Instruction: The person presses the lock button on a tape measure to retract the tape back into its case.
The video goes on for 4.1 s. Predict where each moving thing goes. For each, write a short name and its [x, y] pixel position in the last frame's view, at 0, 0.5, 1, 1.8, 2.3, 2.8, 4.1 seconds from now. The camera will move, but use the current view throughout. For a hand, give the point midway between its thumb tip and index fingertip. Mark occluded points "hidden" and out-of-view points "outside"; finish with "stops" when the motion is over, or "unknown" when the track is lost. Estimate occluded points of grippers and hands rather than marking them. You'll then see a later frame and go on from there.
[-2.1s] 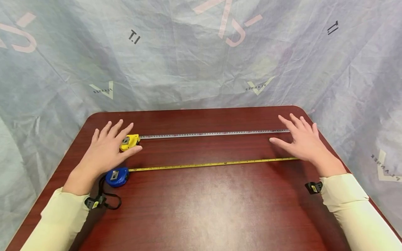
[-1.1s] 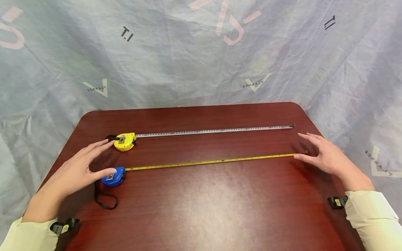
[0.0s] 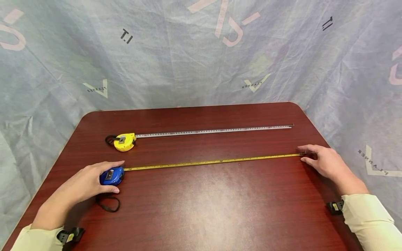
blue tape measure: [112, 176] [111, 175] [105, 163] [97, 144] [96, 140] [97, 142] [96, 147]
left hand: [122, 176] [120, 175] [114, 164] [108, 149] [106, 147] [103, 153] [106, 150]
right hand: [301, 154] [303, 154] [312, 144] [324, 128] [325, 126] [322, 126] [316, 130]

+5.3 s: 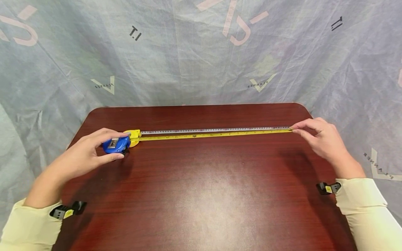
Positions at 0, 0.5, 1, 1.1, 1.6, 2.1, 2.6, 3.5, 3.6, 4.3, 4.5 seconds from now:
blue tape measure: [116, 144] [122, 144] [129, 145] [131, 145] [140, 144] [147, 145] [155, 144] [168, 144] [169, 144] [176, 144] [178, 145]
left hand: [125, 147] [130, 147] [138, 147] [139, 148] [149, 147] [156, 147] [164, 146] [176, 146] [176, 146] [184, 146] [186, 147]
right hand: [295, 131] [282, 131] [271, 132] [270, 133] [258, 135] [248, 135] [241, 135] [222, 137] [221, 137] [205, 139] [202, 140]

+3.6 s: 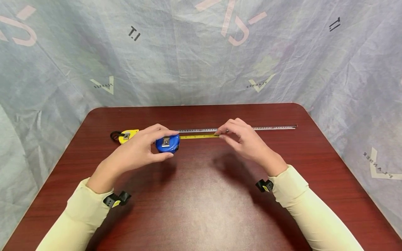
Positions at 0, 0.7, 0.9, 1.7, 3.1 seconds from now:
blue tape measure: [167, 144] [175, 144] [176, 144] [180, 146] [164, 143]
left hand: [175, 146] [183, 146] [184, 147] [188, 148] [171, 145]
right hand: [219, 137] [204, 139] [200, 140] [195, 142] [214, 142]

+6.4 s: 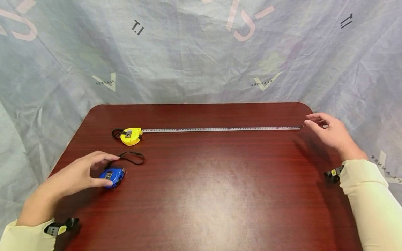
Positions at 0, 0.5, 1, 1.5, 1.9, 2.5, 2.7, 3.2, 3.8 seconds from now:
yellow tape measure: [131, 137] [131, 137] [131, 137] [131, 137] [131, 135] [130, 135] [128, 135] [117, 129] [107, 123]
left hand: [116, 171] [115, 143] [127, 127] [134, 132] [135, 134] [134, 136] [131, 135] [121, 129] [114, 125]
right hand: [308, 120] [307, 115] [301, 117] [300, 125] [300, 128] [301, 128] [303, 127] [309, 122] [321, 115]

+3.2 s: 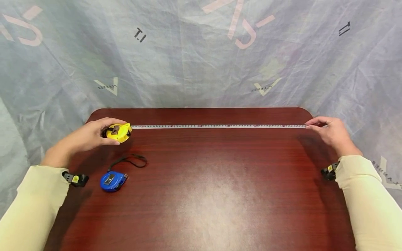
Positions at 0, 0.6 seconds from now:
yellow tape measure: [119, 132] [109, 126]
left hand: [123, 133] [116, 129]
right hand: [309, 126] [320, 120]

